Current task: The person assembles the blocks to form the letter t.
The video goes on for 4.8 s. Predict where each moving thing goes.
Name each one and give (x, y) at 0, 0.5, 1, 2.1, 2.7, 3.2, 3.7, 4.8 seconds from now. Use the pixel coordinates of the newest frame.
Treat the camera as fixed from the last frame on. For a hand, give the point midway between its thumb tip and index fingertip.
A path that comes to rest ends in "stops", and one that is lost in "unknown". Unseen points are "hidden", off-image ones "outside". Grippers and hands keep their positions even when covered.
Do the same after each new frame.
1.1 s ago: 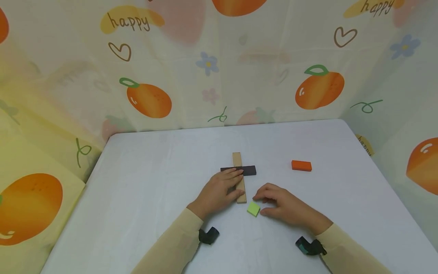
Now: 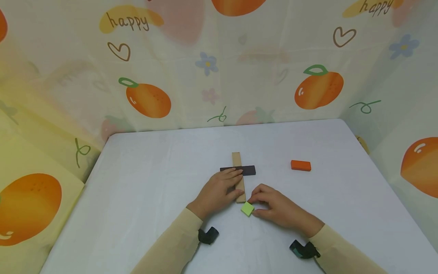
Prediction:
right hand: (246, 208) (245, 208) (244, 209) (254, 184) (264, 168) (280, 155) (297, 149) (292, 162)

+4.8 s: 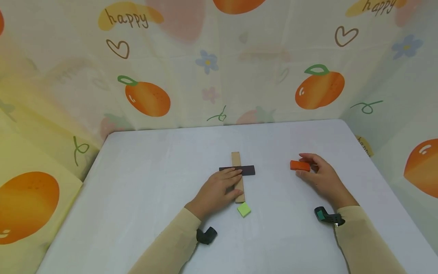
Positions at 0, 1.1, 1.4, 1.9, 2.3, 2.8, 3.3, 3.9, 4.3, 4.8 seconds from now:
orange rectangular block: (300, 166) (297, 168) (293, 170) (282, 178) (276, 186) (270, 197) (266, 205) (263, 214) stops
right hand: (292, 163) (290, 168) (286, 169) (275, 178) (268, 186) (263, 196) (257, 205) (255, 215) stops

